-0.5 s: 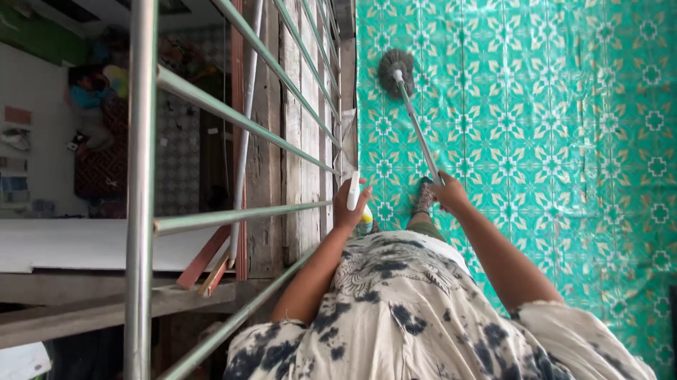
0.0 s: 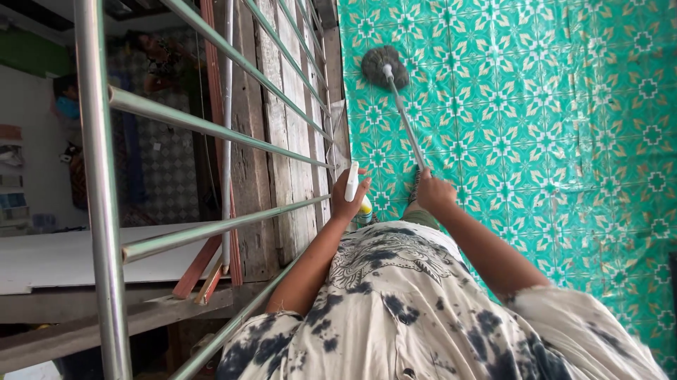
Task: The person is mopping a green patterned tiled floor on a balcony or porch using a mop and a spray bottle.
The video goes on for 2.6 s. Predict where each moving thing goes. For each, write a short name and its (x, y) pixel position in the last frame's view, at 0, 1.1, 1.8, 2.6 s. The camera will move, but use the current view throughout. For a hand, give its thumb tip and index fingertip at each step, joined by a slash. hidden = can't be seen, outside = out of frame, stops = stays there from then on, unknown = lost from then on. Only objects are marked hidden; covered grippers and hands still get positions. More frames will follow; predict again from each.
gray mop with metal handle: (399, 103) (391, 114) (381, 121) (388, 149)
white and yellow spray bottle: (358, 195) (349, 209) (342, 215) (357, 228)
left hand: (369, 180)/(363, 173) (357, 193)/(351, 186) (349, 200)/(342, 193) (364, 213)/(356, 206)
right hand: (425, 184)/(429, 167) (418, 194)/(420, 184) (394, 185)/(387, 169) (399, 216)/(396, 207)

